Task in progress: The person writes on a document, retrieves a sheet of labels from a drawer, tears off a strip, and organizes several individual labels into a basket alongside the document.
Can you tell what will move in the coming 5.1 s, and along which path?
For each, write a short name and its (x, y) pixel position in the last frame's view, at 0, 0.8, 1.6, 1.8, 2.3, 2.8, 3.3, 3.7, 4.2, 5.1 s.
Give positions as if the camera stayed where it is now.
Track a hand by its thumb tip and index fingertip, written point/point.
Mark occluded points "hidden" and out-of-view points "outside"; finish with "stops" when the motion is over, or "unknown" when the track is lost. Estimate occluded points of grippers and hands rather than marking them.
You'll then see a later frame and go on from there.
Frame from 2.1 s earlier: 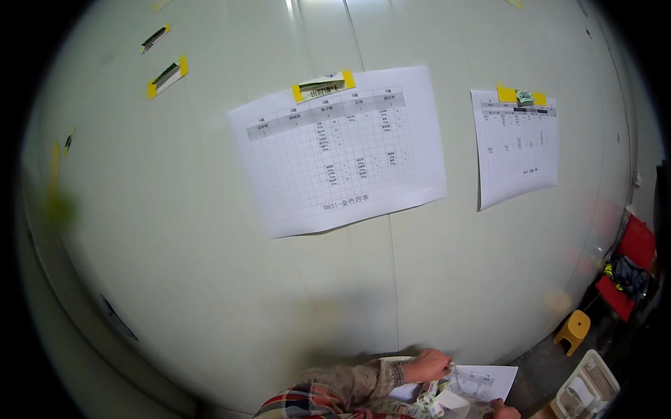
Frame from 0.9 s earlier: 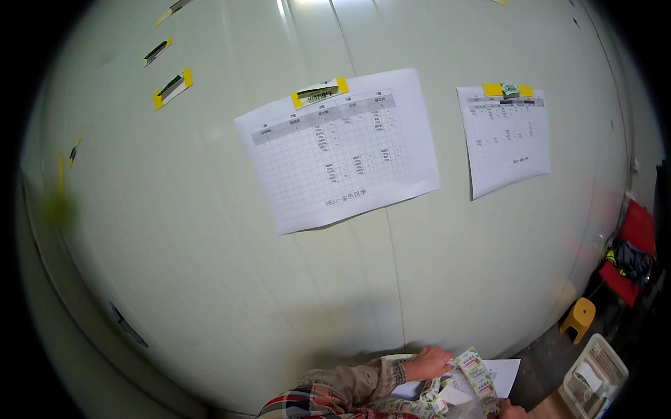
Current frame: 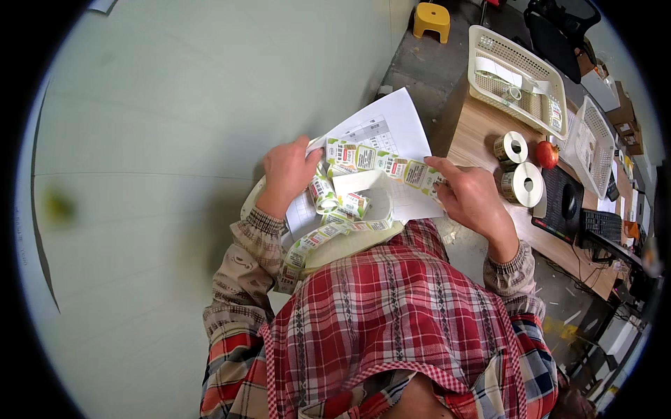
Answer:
cream plastic basket: (327, 228) (323, 226) (379, 219) (393, 204) (374, 198) (373, 226) (470, 277) (470, 283) (471, 283) (462, 264)
printed paper document: (372, 152) (378, 147) (429, 138) (436, 124) (418, 124) (402, 138) (419, 190) (393, 209) (364, 241) (374, 303)
long strip of green and white labels: (377, 162) (371, 149) (403, 142) (406, 129) (393, 134) (374, 159) (416, 209) (396, 228) (369, 273) (406, 313)
bunch of small label rolls: (335, 199) (337, 192) (389, 183) (394, 171) (392, 176) (394, 192) (452, 247) (440, 257) (428, 269) (444, 273)
left hand: (322, 152)/(305, 151) (319, 143)/(309, 142) (364, 136)/(358, 132) (376, 134)/(370, 132) (364, 142)/(356, 141) (360, 172)/(350, 173) (400, 246)/(393, 256) (384, 271)/(381, 287) (383, 310)/(380, 320) (426, 309)/(424, 328)
right hand: (445, 186)/(433, 160) (414, 187)/(408, 169) (435, 154)/(429, 134) (451, 160)/(444, 141) (433, 150)/(426, 133) (412, 169)/(393, 152) (454, 192)/(427, 178) (437, 196)/(413, 197) (394, 231)/(372, 241) (401, 291)/(400, 298)

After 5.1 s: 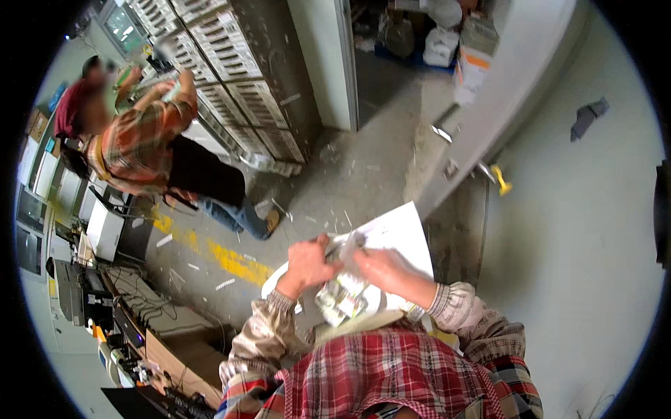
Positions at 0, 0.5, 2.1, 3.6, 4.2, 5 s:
cream plastic basket: (330, 312) (318, 263) (361, 86) (375, 45) (371, 36) (343, 1)
printed paper document: (383, 246) (354, 203) (396, 65) (392, 33) (385, 22) outside
long strip of green and white labels: (351, 251) (327, 210) (382, 68) (397, 39) (379, 28) outside
bunch of small label rolls: (341, 297) (324, 248) (374, 82) (384, 44) (378, 35) outside
left hand: (339, 263)/(325, 245) (335, 216)/(309, 205) (372, 69)/(371, 65) (373, 35)/(366, 34) (367, 23)/(359, 24) outside
right hand: (367, 266)/(363, 260) (345, 217)/(341, 210) (389, 74)/(386, 68) (411, 39)/(410, 37) (394, 34)/(393, 32) outside

